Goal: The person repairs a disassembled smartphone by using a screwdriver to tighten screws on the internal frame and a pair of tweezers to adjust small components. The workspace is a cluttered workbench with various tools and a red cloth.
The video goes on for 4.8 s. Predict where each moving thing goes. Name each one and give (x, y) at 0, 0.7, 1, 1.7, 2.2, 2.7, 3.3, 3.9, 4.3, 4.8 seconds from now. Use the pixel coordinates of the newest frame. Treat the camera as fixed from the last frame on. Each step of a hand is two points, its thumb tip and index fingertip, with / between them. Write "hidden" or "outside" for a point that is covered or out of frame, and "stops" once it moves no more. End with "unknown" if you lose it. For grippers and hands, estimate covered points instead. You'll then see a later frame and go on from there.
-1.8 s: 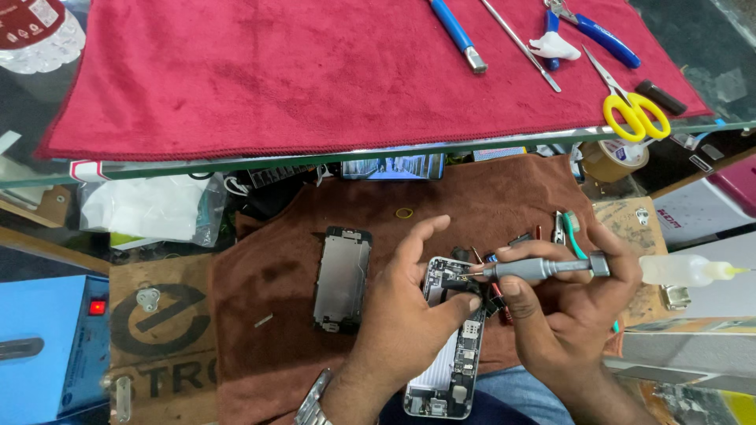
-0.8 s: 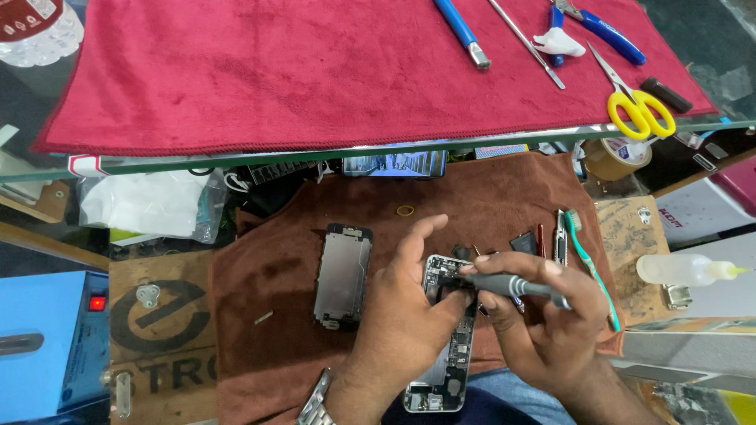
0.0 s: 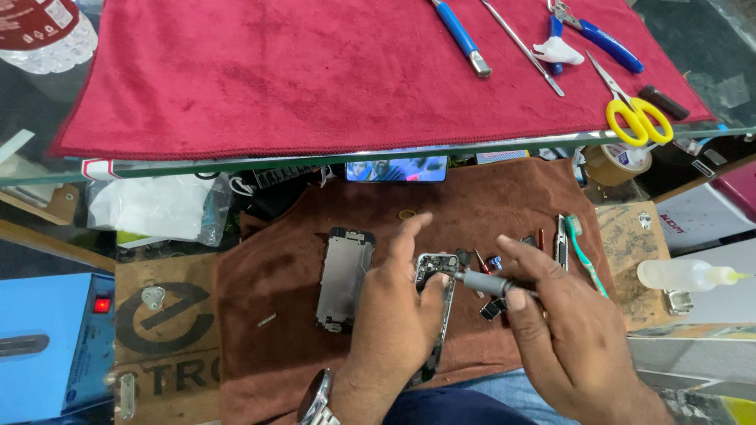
opened silver phone body: (432, 319) (428, 279) (429, 275) (430, 260) (428, 254) (430, 254) (462, 266) (481, 285) (460, 312) (398, 342)
grey precision screwdriver: (489, 284) (483, 281) (478, 285) (467, 284) (465, 279) (468, 283) (607, 247) (547, 250) (517, 266) (506, 262)
left hand: (442, 278)/(424, 212) (433, 261)/(423, 215) (429, 261)/(423, 217) (430, 255)/(432, 220) (427, 253)/(429, 220) (431, 251)/(428, 218) (461, 270)/(456, 258) (482, 286)/(479, 275) (423, 278)/(424, 231) (358, 260)/(422, 233)
right hand: (518, 294)/(516, 243) (503, 301)/(501, 256) (490, 307)/(491, 264) (475, 308)/(478, 281) (472, 295)/(482, 277) (476, 300)/(487, 277) (625, 268)/(639, 276) (558, 269)/(574, 262) (530, 275)/(540, 270) (513, 271)/(523, 268)

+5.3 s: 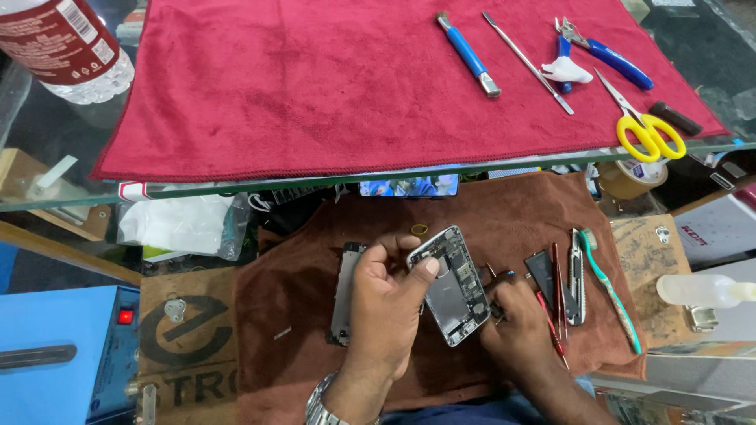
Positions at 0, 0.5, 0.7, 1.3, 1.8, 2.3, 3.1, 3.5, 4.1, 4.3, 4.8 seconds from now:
opened silver phone body: (450, 287) (396, 272) (290, 246) (249, 263) (343, 324) (339, 330) (347, 334) (341, 331) (342, 330) (344, 329) (348, 329)
grey precision screwdriver: (501, 281) (475, 285) (462, 280) stops
smartphone with lit screen: (409, 185) (409, 185) (409, 185) (409, 185) (409, 185) (409, 185) (409, 185) (409, 185) (409, 185) (400, 183) (390, 183)
small SIM card tray: hidden hidden (418, 303) (418, 303) (418, 303) (426, 304) (438, 305) stops
left hand: (433, 260)/(419, 240) (367, 236)/(363, 222) (248, 214)/(262, 186) (116, 247)/(226, 204) (305, 276)/(356, 259) (294, 285)/(358, 273) (301, 288)/(367, 272) (292, 288)/(359, 273) (297, 288)/(358, 273) (300, 287)/(359, 272) (305, 287)/(362, 271)
right hand: (482, 307)/(491, 303) (497, 292)/(502, 286) (553, 262)/(559, 257) (576, 271)/(579, 262) (450, 305)/(448, 285) (443, 312)/(444, 300) (445, 317)/(446, 294) (449, 295)/(445, 277) (412, 218)/(428, 157) (419, 199)/(429, 145) (415, 179)/(411, 142)

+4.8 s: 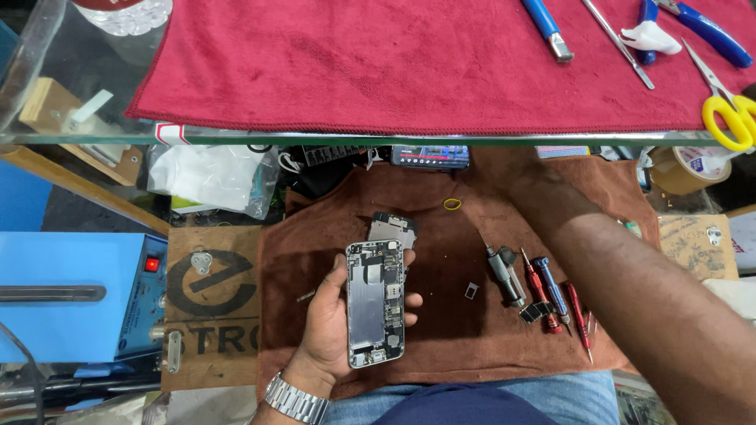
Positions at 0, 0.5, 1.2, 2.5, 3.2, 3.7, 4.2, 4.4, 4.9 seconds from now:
right hand: (458, 154)/(459, 113) (456, 150)/(458, 110) (451, 128)/(452, 93) (449, 149)/(453, 115) (435, 132)/(430, 94) (450, 133)/(448, 96) (443, 131)/(441, 93) (444, 132)/(442, 94) (461, 130)/(461, 91)

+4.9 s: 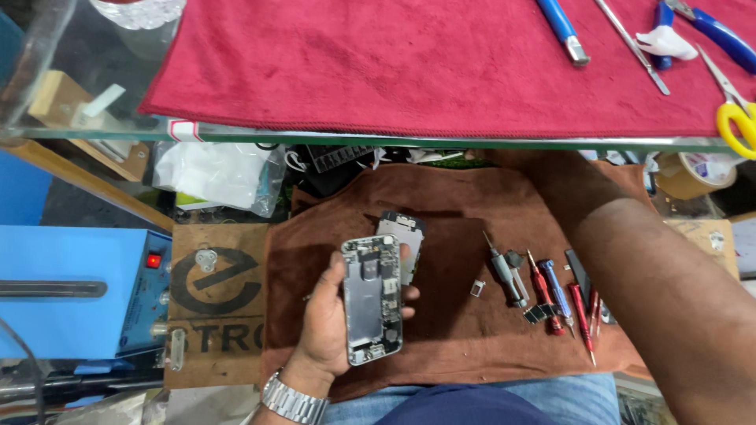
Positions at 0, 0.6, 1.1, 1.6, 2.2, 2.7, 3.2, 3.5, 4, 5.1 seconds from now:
opened silver phone body: (372, 299) (338, 285) (360, 284) (447, 357) (436, 354) (334, 300) (368, 310) (368, 311) (378, 318) (387, 316)
grey precision screwdriver: (504, 270) (504, 270) (504, 270) (504, 270) (504, 270) (504, 270) (517, 273) (581, 286) (502, 292) (499, 295)
left hand: (336, 254)/(392, 244) (283, 248)/(347, 228) (302, 241)/(364, 220) (390, 288)/(495, 297) (382, 288)/(474, 292) (257, 257)/(339, 222) (300, 260)/(388, 241) (301, 260)/(391, 240) (311, 263)/(403, 245) (326, 260)/(409, 246)
right hand: (470, 131)/(471, 92) (502, 238)/(497, 217) (479, 360)/(476, 344) (464, 375)/(460, 351) (460, 299)/(457, 275) (504, 306)/(517, 288) (530, 293)/(543, 286) (565, 282)/(572, 272) (494, 297)/(499, 261) (470, 286)/(464, 275)

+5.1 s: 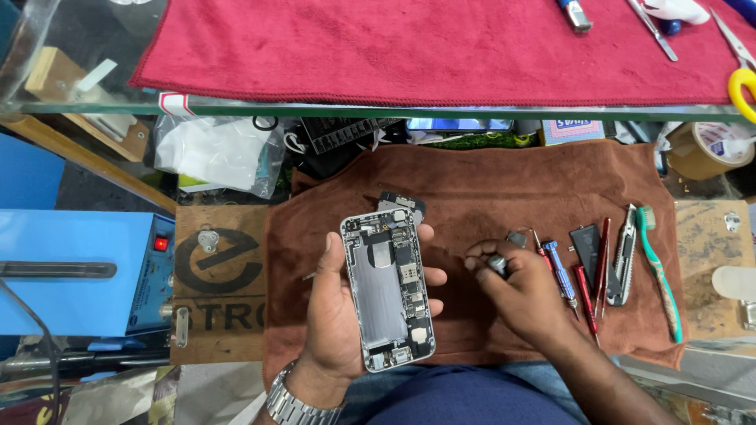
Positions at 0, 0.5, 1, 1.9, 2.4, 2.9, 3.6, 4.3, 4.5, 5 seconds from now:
opened silver phone body: (387, 289) (427, 314) (441, 325) (449, 334) (450, 337) (449, 333) (434, 319) (312, 248) (318, 248) (328, 250)
grey precision screwdriver: (500, 266) (543, 339) (546, 358) (608, 309) (607, 308) (599, 308) (560, 275) (532, 236) (519, 233) (510, 240)
left hand: (326, 234)/(410, 221) (455, 302)/(452, 277) (464, 316)/(464, 311) (463, 307)/(460, 307) (463, 308)/(464, 308) (463, 306)/(461, 306) (440, 301)/(435, 254) (296, 236)/(264, 206) (301, 237)/(268, 202) (311, 237)/(278, 199)
right hand: (473, 265)/(467, 255) (493, 284)/(478, 289) (476, 304)/(482, 320) (620, 262)/(561, 272) (525, 311)/(592, 252) (519, 317)/(584, 261) (538, 278)/(564, 226) (524, 230)/(522, 223) (512, 228)/(511, 220) (508, 239)/(513, 228)

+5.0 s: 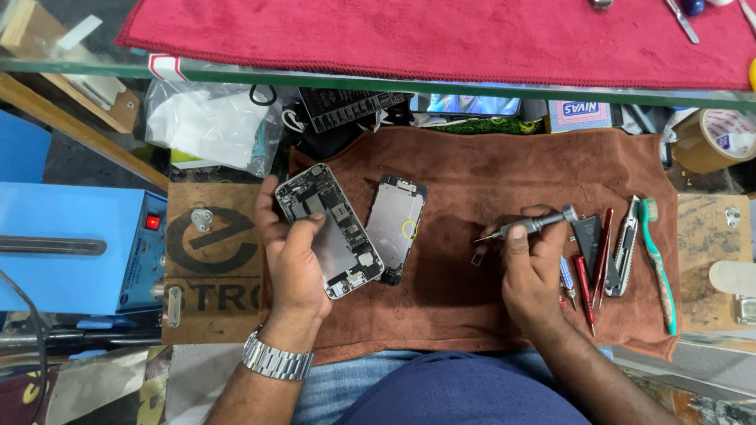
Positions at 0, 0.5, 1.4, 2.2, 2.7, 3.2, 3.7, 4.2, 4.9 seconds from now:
opened silver phone body: (328, 231) (332, 233) (429, 293) (429, 295) (432, 297) (432, 299) (459, 331) (467, 334) (467, 334)
grey precision screwdriver: (528, 226) (485, 265) (552, 282) (546, 290) (539, 291) (535, 291) (593, 269) (583, 267) (580, 261)
left hand: (312, 217)/(277, 176) (325, 221)/(284, 176) (458, 296)/(453, 282) (461, 299)/(453, 292) (463, 303)/(457, 296) (459, 302)/(458, 283) (471, 312)/(463, 237) (466, 321)/(478, 247) (467, 318)/(479, 247)
right hand: (515, 226)/(520, 215) (465, 269)/(470, 257) (530, 292)/(542, 268) (523, 303)/(540, 266) (516, 302)/(534, 264) (514, 302)/(541, 256) (561, 284)/(642, 225) (548, 280)/(655, 224) (550, 272)/(646, 220)

